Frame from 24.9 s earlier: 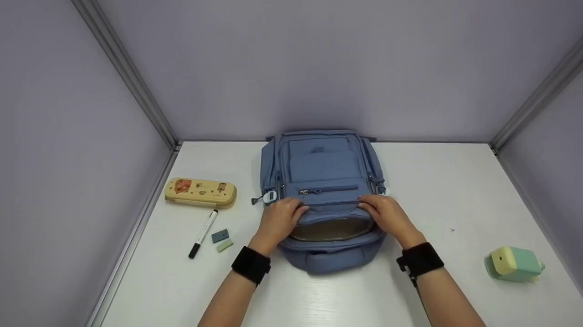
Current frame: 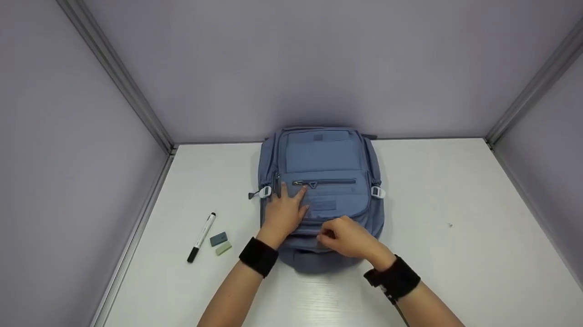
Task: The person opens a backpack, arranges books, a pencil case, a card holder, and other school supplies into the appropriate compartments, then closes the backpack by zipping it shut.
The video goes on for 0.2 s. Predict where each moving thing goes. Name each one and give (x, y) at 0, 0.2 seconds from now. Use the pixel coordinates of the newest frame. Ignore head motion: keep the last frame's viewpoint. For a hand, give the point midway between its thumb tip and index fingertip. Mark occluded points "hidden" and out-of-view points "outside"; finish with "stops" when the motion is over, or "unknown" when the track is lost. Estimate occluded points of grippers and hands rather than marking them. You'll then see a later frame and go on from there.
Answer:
left hand: (307, 195) (302, 207)

